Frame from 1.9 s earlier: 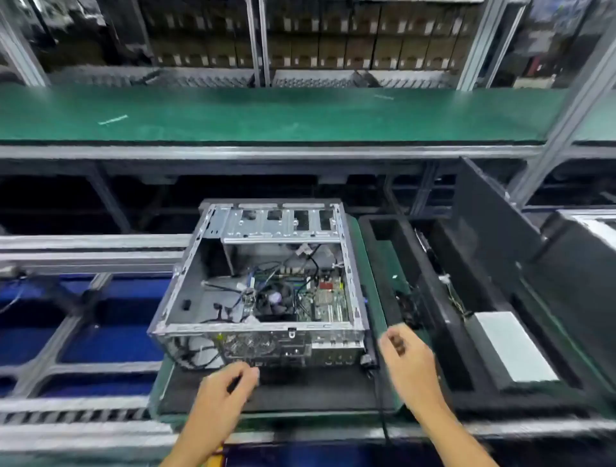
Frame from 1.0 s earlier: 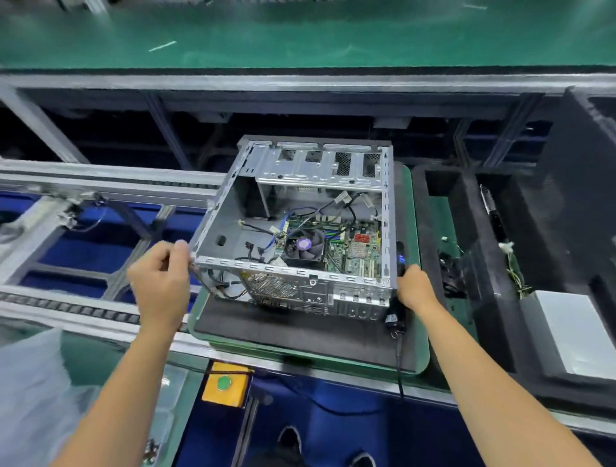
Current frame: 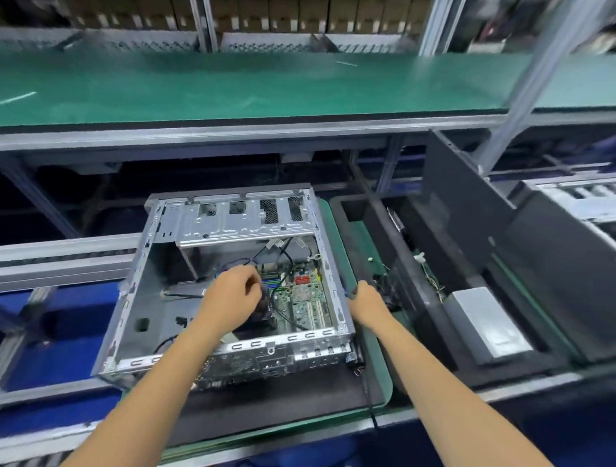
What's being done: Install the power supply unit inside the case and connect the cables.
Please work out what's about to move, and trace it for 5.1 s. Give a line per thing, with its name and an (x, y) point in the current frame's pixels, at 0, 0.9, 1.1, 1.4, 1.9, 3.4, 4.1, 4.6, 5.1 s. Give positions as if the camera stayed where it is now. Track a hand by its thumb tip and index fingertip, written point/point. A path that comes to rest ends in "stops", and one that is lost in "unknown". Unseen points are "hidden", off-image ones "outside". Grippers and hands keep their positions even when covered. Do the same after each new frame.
grey metal power supply unit with cables: (485, 325) (490, 325) (483, 321) (487, 307) (490, 212) (182, 278) (196, 266) (199, 263) (193, 273)
left hand: (255, 281)/(260, 285) (452, 290)/(448, 286) (457, 299)/(458, 300) (450, 286)/(458, 291) (443, 191)/(435, 205) (137, 291)/(142, 297) (188, 380)/(178, 386) (179, 312)/(182, 318) (141, 210)/(123, 233)
right hand: (346, 296)/(354, 295) (452, 298)/(479, 281) (452, 315)/(490, 294) (453, 289)/(491, 277) (474, 179)/(525, 161) (139, 243)/(190, 210) (166, 246)/(194, 199) (171, 238)/(200, 202) (162, 242)/(202, 211)

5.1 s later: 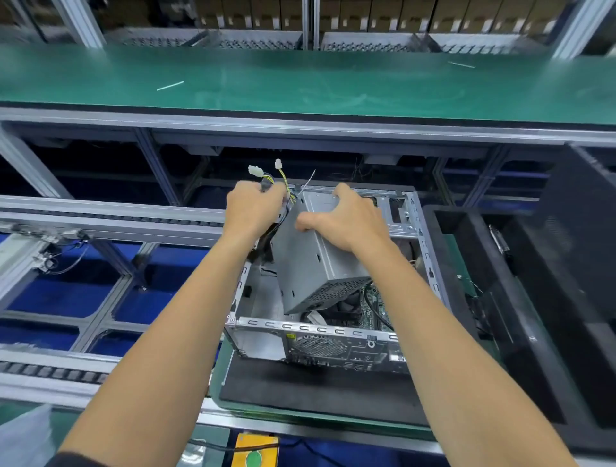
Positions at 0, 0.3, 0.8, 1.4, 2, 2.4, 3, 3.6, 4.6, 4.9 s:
grey metal power supply unit with cables: (320, 253) (295, 259) (296, 274) (284, 277) (281, 282) (277, 283) (277, 287) (282, 286) (309, 272) (319, 274)
left hand: (279, 189)/(267, 208) (285, 177)/(266, 198) (273, 194)/(264, 211) (272, 195)/(262, 212) (273, 198)/(266, 213) (270, 200)/(255, 211) (351, 180)/(339, 189) (323, 192)/(326, 192) (297, 202)/(309, 202) (277, 195)/(293, 180)
right hand: (296, 220)/(327, 199) (274, 215)/(313, 197) (271, 239)/(303, 232) (256, 241)/(292, 236) (248, 249)/(285, 242) (245, 251)/(282, 247) (253, 250)/(277, 250) (252, 252)/(285, 242) (282, 237)/(315, 216) (294, 238)/(323, 231)

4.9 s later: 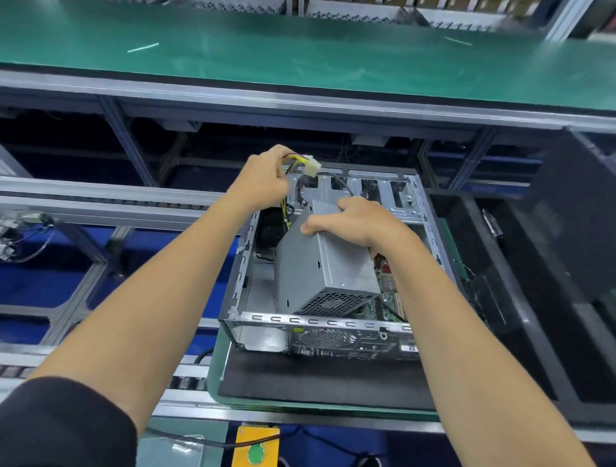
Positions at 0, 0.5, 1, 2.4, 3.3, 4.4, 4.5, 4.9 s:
grey metal power supply unit with cables: (325, 263) (324, 264) (310, 262) (280, 273) (274, 276) stops
left hand: (278, 177)/(295, 160) (286, 165)/(282, 183) (282, 195)/(294, 203) (265, 194)/(290, 201) (266, 217)/(289, 212) (315, 235)/(297, 239) (317, 234)/(300, 238) (313, 242)/(298, 245)
right hand: (302, 225)/(328, 217) (301, 226)/(327, 213) (277, 231)/(313, 229) (244, 240)/(284, 235) (265, 241)/(291, 246) (306, 248)/(293, 248) (312, 254)/(297, 248) (315, 260)/(302, 247)

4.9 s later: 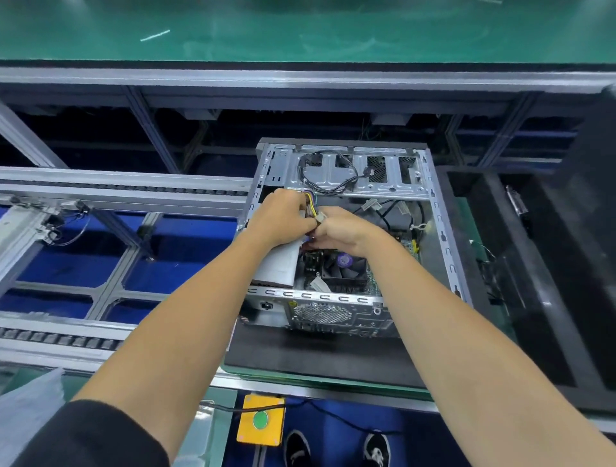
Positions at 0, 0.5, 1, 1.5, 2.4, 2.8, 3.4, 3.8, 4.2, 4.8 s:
left hand: (312, 219)/(296, 222) (310, 224)/(295, 217) (303, 224)/(294, 213) (303, 222)/(295, 217) (308, 227)/(296, 221) (306, 222)/(293, 220) (301, 199)/(289, 204) (309, 203)/(296, 219) (304, 228)/(294, 228) (305, 220)/(298, 224)
right hand: (315, 238)/(301, 225) (315, 231)/(315, 229) (318, 237)/(317, 232) (316, 222)/(316, 226) (313, 226)/(314, 229) (312, 219)/(315, 220) (325, 220)/(322, 224) (325, 208)/(321, 213) (294, 197)/(285, 215) (302, 195)/(296, 215)

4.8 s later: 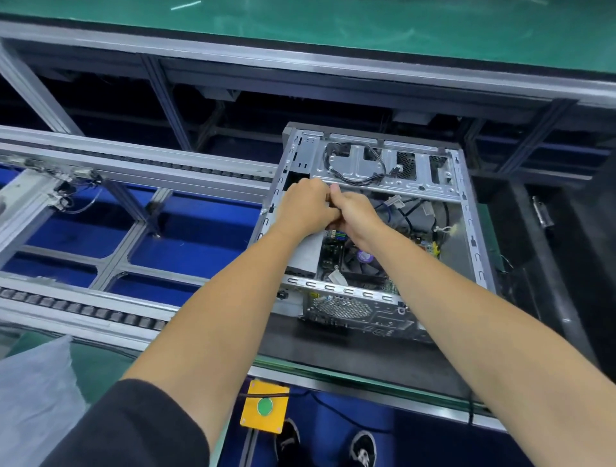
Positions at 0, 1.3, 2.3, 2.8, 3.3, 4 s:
left hand: (330, 210)/(323, 214) (327, 195)/(325, 195) (327, 192)/(327, 189) (330, 195)/(332, 186) (328, 198)/(329, 190) (336, 214)/(317, 201)
right hand: (329, 185)/(320, 205) (330, 180)/(314, 192) (327, 176)/(312, 193) (327, 174)/(322, 206) (337, 185)/(342, 199) (335, 227)/(332, 225)

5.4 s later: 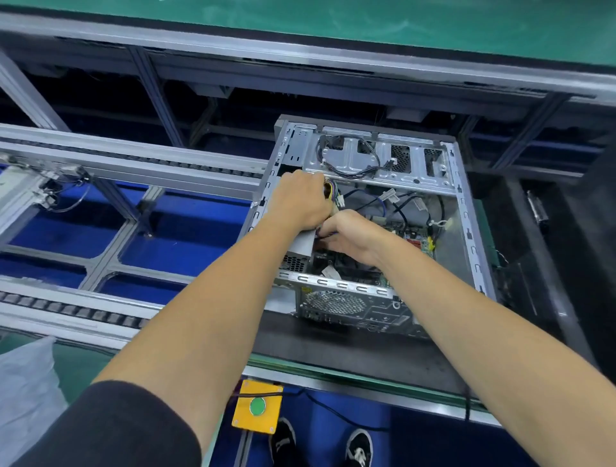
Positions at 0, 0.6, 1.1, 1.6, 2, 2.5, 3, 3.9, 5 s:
left hand: (325, 195)/(314, 189) (324, 183)/(309, 195) (323, 183)/(311, 195) (322, 182)/(310, 194) (324, 170)/(313, 182) (324, 174)/(314, 185) (329, 175)/(317, 186) (326, 191)/(314, 196) (324, 184)/(311, 194)
right hand: (319, 236)/(309, 226) (309, 230)/(301, 222) (301, 275)/(308, 240) (293, 267)/(317, 248) (297, 255)/(320, 233) (289, 258)/(313, 234) (292, 258)/(306, 232) (327, 251)/(320, 227) (361, 218)/(356, 218)

